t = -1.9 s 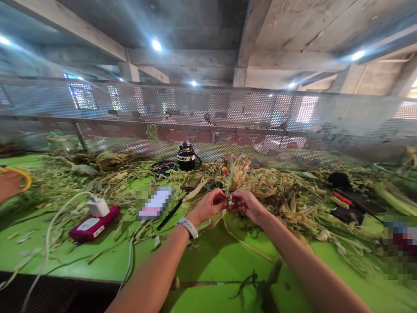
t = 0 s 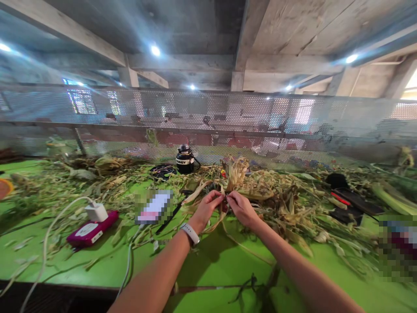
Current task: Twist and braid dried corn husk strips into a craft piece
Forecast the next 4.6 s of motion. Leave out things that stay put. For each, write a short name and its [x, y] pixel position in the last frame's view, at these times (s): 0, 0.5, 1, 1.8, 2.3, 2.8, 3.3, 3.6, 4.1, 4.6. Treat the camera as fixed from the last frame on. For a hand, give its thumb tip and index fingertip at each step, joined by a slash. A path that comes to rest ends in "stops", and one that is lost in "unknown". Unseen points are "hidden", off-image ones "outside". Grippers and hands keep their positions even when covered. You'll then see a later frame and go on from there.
left hand: [225, 198]/[223, 201] [226, 196]/[224, 202] [224, 194]/[222, 200] [227, 195]/[226, 197] [229, 197]/[225, 198] [224, 194]/[222, 197] [231, 200]/[229, 201] [235, 206]/[234, 207] [239, 215]/[235, 215] [237, 215]/[233, 221]

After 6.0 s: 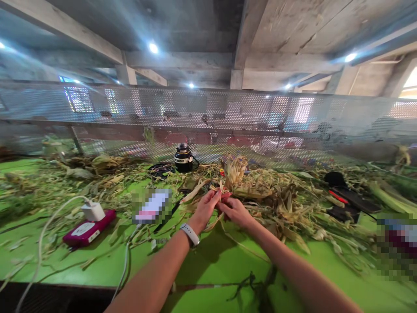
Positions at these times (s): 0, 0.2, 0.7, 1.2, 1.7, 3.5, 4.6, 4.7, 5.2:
left hand: [223, 192]/[225, 194] [223, 192]/[224, 192] [223, 193]/[222, 191] [211, 186]/[209, 187] [220, 191]/[220, 194] [232, 215]/[228, 212] [231, 203]/[226, 206] [230, 201]/[225, 205] [231, 203]/[224, 209]
right hand: [217, 204]/[221, 210] [218, 202]/[222, 210] [219, 202]/[222, 212] [213, 218]/[218, 224] [225, 194]/[230, 205] [222, 204]/[231, 210] [229, 192]/[233, 204] [230, 191]/[235, 204] [227, 193]/[235, 204]

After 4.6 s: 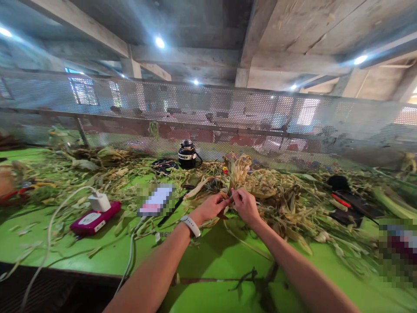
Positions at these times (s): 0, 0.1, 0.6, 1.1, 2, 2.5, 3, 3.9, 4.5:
left hand: [235, 200]/[230, 204] [234, 199]/[229, 202] [235, 201]/[228, 206] [238, 209]/[231, 215] [236, 206]/[232, 213] [235, 208]/[235, 211] [236, 207]/[236, 213] [232, 199]/[230, 203] [231, 197]/[229, 199]
right hand: [233, 190]/[236, 202] [234, 190]/[238, 202] [231, 191]/[238, 202] [226, 199]/[234, 203] [231, 195]/[235, 204] stops

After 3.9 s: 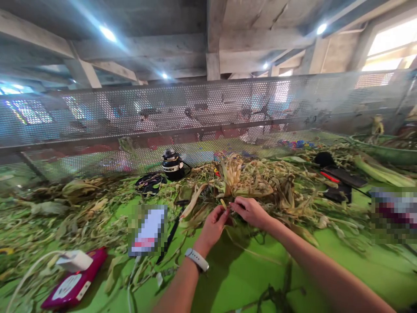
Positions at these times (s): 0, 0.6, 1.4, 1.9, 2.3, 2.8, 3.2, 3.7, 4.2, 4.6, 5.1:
left hand: [231, 212]/[231, 214] [231, 210]/[229, 210] [229, 209]/[228, 210] [229, 209]/[228, 210] [232, 211]/[229, 210] [229, 209]/[226, 209] [227, 208]/[226, 208] [227, 207]/[225, 208] [224, 208]/[222, 202] [225, 207]/[223, 199] [233, 212]/[231, 206]
right hand: [231, 205]/[237, 213] [230, 208]/[238, 215] [230, 207]/[237, 214] [235, 197]/[241, 208] [233, 201]/[242, 211] [230, 209]/[234, 217] [233, 205]/[236, 212] [232, 209]/[235, 216] [233, 203]/[235, 210] [229, 211]/[232, 216] [232, 202]/[238, 210]

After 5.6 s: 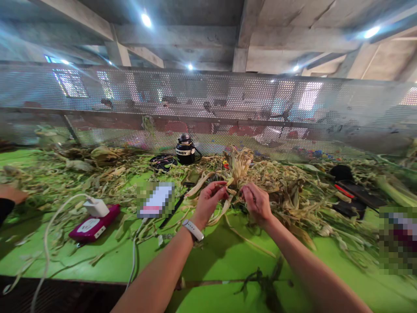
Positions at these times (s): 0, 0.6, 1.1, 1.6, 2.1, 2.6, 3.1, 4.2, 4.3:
left hand: [228, 189]/[227, 185] [217, 183]/[214, 182] [218, 184]/[216, 181] [217, 185]/[216, 181] [218, 186]/[217, 182] [220, 187]/[219, 183] [220, 188]/[220, 184] [235, 198]/[234, 191] [235, 198]/[235, 193]
right hand: [245, 189]/[241, 195] [242, 202]/[243, 203] [251, 197]/[246, 198] [256, 199]/[251, 202] [257, 203]/[255, 208] [250, 208]/[249, 210] [259, 188]/[260, 189] [234, 197]/[237, 200] [234, 199]/[236, 201]

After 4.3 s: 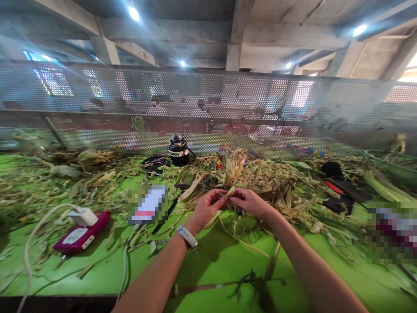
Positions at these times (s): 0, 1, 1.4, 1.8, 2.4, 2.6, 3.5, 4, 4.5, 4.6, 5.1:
left hand: [228, 200]/[228, 194] [231, 203]/[227, 202] [229, 199]/[229, 195] [227, 197]/[228, 190] [227, 198]/[232, 197] [232, 204]/[233, 201] [233, 218]/[231, 224] [235, 221]/[225, 228] [231, 203]/[229, 208] [230, 203]/[228, 207] [199, 180]/[203, 182]
right hand: [228, 200]/[230, 202] [228, 199]/[235, 209] [229, 191]/[235, 202] [227, 197]/[234, 207] [232, 192]/[235, 203] [231, 192]/[235, 204] [225, 200]/[232, 210] [223, 202]/[233, 212] [230, 194]/[238, 205] [230, 193]/[236, 206] [236, 190]/[241, 200]

